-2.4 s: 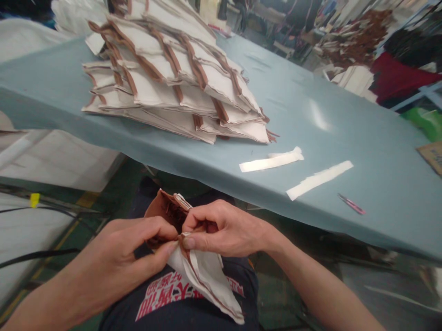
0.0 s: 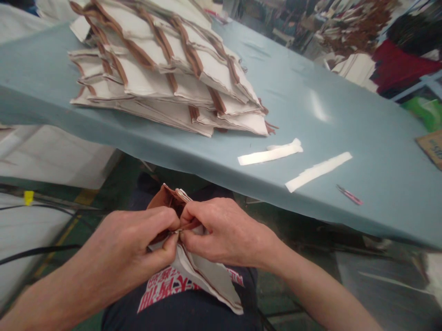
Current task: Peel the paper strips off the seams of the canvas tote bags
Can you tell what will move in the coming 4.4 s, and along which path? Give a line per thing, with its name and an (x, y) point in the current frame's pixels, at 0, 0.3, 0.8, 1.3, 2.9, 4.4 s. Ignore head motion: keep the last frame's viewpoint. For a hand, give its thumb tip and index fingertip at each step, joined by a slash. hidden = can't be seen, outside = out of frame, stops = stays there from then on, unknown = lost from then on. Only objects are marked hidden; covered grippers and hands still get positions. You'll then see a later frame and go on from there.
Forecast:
right hand: (186, 235)/(188, 236) (189, 234)/(195, 238) (191, 234)/(193, 241) (180, 242)/(186, 243) (191, 239)/(195, 242) (199, 249)/(192, 255)

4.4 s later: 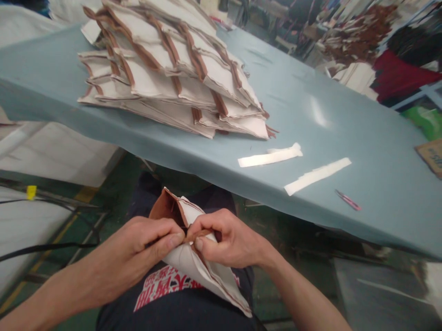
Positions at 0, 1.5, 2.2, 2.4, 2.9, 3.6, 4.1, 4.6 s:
white canvas tote bag with brown lining: (191, 256) (201, 248) (202, 245) (201, 244) (202, 245) (193, 243) (197, 254) (193, 247)
left hand: (182, 235)/(162, 264) (199, 232)/(191, 258) (202, 224)/(188, 250) (207, 222)/(186, 250) (200, 242)/(185, 265) (205, 259)/(204, 286) (213, 293)/(200, 315) unknown
right hand: (198, 247)/(191, 253) (206, 240)/(209, 241) (199, 239)/(211, 238) (207, 238)/(215, 237) (212, 252)/(213, 250) (212, 236)/(214, 250) (204, 223)/(204, 237) (223, 205)/(230, 215)

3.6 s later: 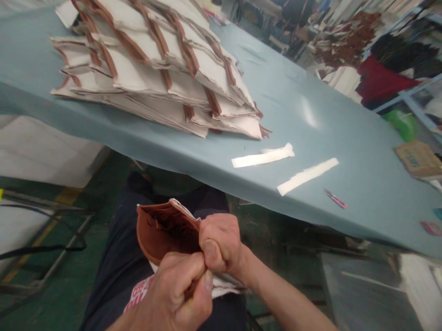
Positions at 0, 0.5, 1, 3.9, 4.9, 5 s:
white canvas tote bag with brown lining: (182, 252) (187, 264) (181, 259) (169, 249) stops
left hand: (195, 269)/(194, 299) (204, 304)/outside unknown
right hand: (202, 245)/(205, 257) (193, 232)/(195, 244) (214, 212)/(222, 221) (188, 222)/(195, 226) (174, 217)/(189, 219) (174, 216)/(190, 218)

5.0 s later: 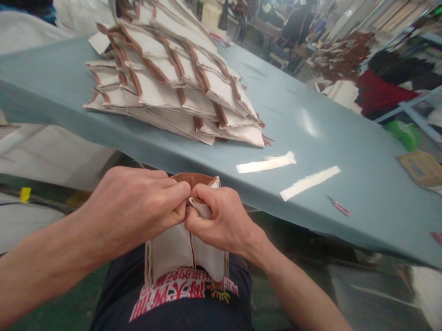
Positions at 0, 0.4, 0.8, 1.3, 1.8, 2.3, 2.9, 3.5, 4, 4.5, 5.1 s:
white canvas tote bag with brown lining: (185, 237) (184, 233) (186, 235) (183, 236) (178, 238) (177, 235) (186, 230) (205, 214) (205, 223) (192, 230) (183, 230)
left hand: (174, 197)/(165, 217) (166, 175)/(168, 182) (190, 216)/(191, 216) (181, 212)/(177, 227) (174, 217)/(178, 228) (185, 209)/(182, 226) (195, 184)/(186, 207) (214, 174)/(200, 199) (208, 192)/(194, 216) (193, 196)/(180, 222) (195, 234)/(182, 238)
right hand: (189, 212)/(203, 214) (194, 232)/(197, 234) (196, 226)/(200, 228) (196, 226)/(198, 227) (186, 226)/(194, 224) (179, 221)/(195, 218) (193, 196)/(204, 198) (213, 184)/(221, 187) (205, 203)/(223, 202) (188, 212)/(207, 210) (193, 227)/(207, 229)

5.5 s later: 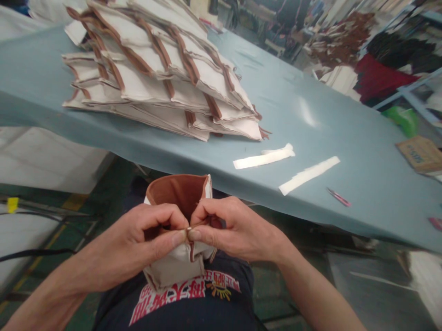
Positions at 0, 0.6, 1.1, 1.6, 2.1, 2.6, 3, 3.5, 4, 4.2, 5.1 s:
white canvas tote bag with brown lining: (178, 235) (193, 261) (190, 243) (189, 236) (183, 246) (172, 248) (174, 248) (186, 253) (185, 250) (178, 250) (178, 261)
left hand: (189, 233)/(176, 249) (174, 222)/(159, 236) (180, 204)/(170, 226) (184, 206)/(179, 221) (181, 208)/(178, 234) (175, 207)/(163, 230) (176, 199)/(173, 216) (184, 205)/(164, 226) (183, 201)/(168, 221) (177, 211)/(174, 225) (146, 232)/(191, 232)
right hand: (178, 238)/(200, 237) (164, 257)/(195, 229) (183, 215)/(196, 216) (194, 200)/(197, 207) (193, 203)/(193, 213) (198, 203)/(196, 212) (192, 196)/(196, 204) (195, 221)/(215, 217) (192, 217)/(211, 217) (192, 219)/(211, 219) (185, 233)/(198, 233)

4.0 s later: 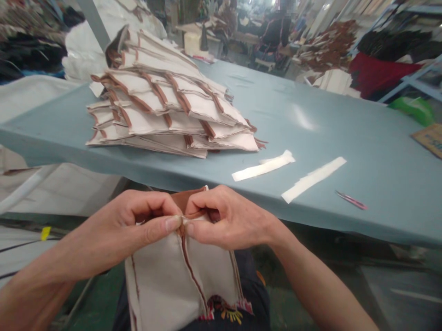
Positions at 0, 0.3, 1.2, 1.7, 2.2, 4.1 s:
white canvas tote bag with brown lining: (181, 263) (175, 263) (174, 273) (174, 274) (176, 274) (185, 273)
left hand: (180, 218)/(168, 237) (175, 227)/(174, 241) (147, 248)/(187, 246) (150, 249)/(184, 247) (154, 254)/(184, 244) (181, 277)/(146, 311)
right hand: (187, 231)/(204, 230) (187, 233)/(204, 232) (180, 247)/(191, 246) (158, 242)/(194, 246) (163, 238)/(193, 247) (165, 292)/(194, 282)

